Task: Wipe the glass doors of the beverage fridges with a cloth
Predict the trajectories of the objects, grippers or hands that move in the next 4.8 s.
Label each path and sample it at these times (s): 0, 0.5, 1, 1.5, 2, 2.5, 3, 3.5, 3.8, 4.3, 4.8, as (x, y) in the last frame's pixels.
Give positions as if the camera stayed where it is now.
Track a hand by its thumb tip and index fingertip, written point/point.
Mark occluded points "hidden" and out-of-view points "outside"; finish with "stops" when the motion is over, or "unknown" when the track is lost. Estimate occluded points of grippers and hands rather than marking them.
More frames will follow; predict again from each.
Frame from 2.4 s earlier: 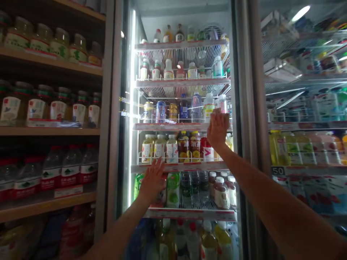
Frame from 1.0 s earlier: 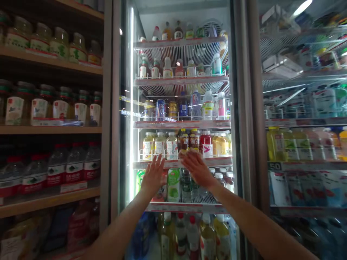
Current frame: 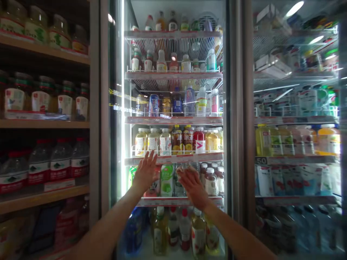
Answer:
small beige wiping cloth: (186, 173) (169, 173) (185, 166) (229, 169) (216, 167) (158, 179) (140, 164) (116, 165) (146, 141) (170, 162) (189, 139)
left hand: (157, 174)/(157, 155) (154, 175)/(157, 156) (150, 177)/(154, 157) (152, 183)/(154, 160) (153, 182)/(154, 161) (134, 182)/(133, 162) (115, 190)/(115, 169) (100, 192)/(99, 169) (120, 181)/(118, 160) (157, 162)/(155, 140) (159, 162)/(156, 140)
right hand: (192, 185)/(180, 176) (177, 187)/(166, 180) (182, 180)/(175, 169) (213, 177)/(217, 165) (205, 176)/(208, 165) (165, 186)/(153, 179) (139, 180)/(129, 174) (115, 181)/(107, 176) (144, 163)/(135, 154) (177, 164)/(164, 160) (194, 148)/(185, 138)

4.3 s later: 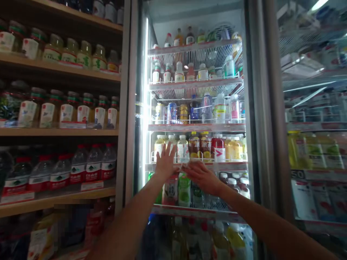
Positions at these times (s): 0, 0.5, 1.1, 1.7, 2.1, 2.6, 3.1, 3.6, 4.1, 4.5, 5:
small beige wiping cloth: (191, 168) (210, 145) (233, 115) (209, 131) (228, 132) (239, 144) (205, 175) (253, 173) (209, 170) (191, 177) (199, 156)
left hand: (176, 167)/(174, 145) (178, 167)/(175, 145) (178, 167)/(176, 145) (178, 167)/(175, 145) (178, 167)/(175, 145) (178, 166)/(175, 145) (179, 167)/(176, 147) (179, 176)/(176, 155) stops
right hand: (197, 171)/(185, 166) (215, 154)/(206, 144) (222, 126)/(221, 114) (209, 141)/(201, 131) (222, 145)/(218, 132) (232, 158)/(230, 145) (216, 186)/(202, 178) (236, 186)/(238, 174) (211, 182)/(204, 170) (196, 183)/(186, 177) (197, 173)/(189, 163)

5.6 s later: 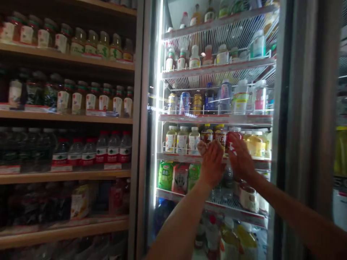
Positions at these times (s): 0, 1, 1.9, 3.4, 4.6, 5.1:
small beige wiping cloth: (209, 148) (192, 143) (172, 144) (162, 142) (189, 162) (201, 158)
left hand: (225, 163)/(223, 149) (202, 151)/(202, 139) (181, 148)/(180, 137) (173, 147)/(170, 136) (191, 172)/(194, 164) (201, 168)/(207, 160)
right hand: (229, 153)/(229, 136) (243, 155)/(245, 141) (245, 155)/(248, 140) (243, 155)/(244, 141) stops

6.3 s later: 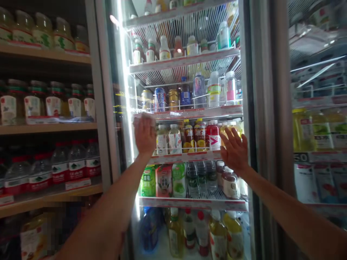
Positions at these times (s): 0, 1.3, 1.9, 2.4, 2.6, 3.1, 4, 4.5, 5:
small beige wiping cloth: (144, 121) (177, 145) (158, 126) (155, 133) (203, 140) (208, 130) (183, 115) (178, 121) (173, 142)
left hand: (157, 128)/(155, 117) (178, 155)/(180, 144) (171, 134)/(167, 121) (168, 140)/(164, 127) (202, 153)/(210, 142) (207, 143)/(215, 134) (183, 125)/(186, 116) (179, 132)/(182, 122) (174, 154)/(179, 145)
right hand: (222, 146)/(221, 132) (222, 147)/(221, 134) (222, 146)/(221, 133) (222, 146)/(220, 131) (222, 146)/(221, 131) (225, 145)/(225, 129) (219, 140)/(219, 125) stops

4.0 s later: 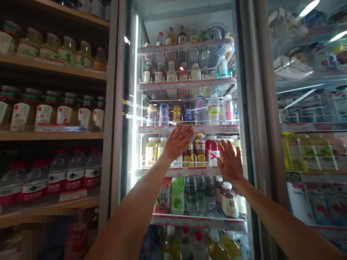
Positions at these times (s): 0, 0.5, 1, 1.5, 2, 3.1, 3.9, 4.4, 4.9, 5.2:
small beige wiping cloth: (185, 131) (181, 136) (175, 157) (173, 178) (180, 182) (176, 132) (163, 121) (165, 128) (216, 118) (240, 118)
left hand: (185, 141)/(189, 133) (181, 147)/(184, 138) (175, 169)/(181, 160) (171, 188)/(180, 182) (176, 192)/(186, 185) (177, 143)/(182, 133) (168, 131)/(164, 116) (163, 145)/(147, 130) (162, 148)/(147, 132) (161, 149)/(147, 133)

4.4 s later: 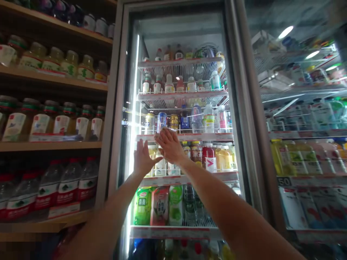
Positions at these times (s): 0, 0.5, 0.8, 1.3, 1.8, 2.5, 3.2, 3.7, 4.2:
small beige wiping cloth: (164, 136) (212, 127) (233, 127) (227, 135) (229, 147) (216, 165) (210, 174) (199, 197) (207, 201)
left hand: (162, 153)/(146, 138) (161, 156)/(146, 141) (160, 157)/(146, 141) (172, 164)/(168, 144) (172, 164)/(169, 145) (175, 173)/(169, 150) (175, 178)/(170, 154) (171, 194)/(169, 169) (171, 195)/(168, 171)
right hand: (157, 147)/(153, 137) (204, 133)/(206, 122) (220, 131)/(223, 121) (217, 141)/(219, 129) (220, 155)/(223, 142) (215, 175)/(210, 163) (209, 187)/(206, 172) (205, 208)/(196, 194) (212, 213)/(202, 200)

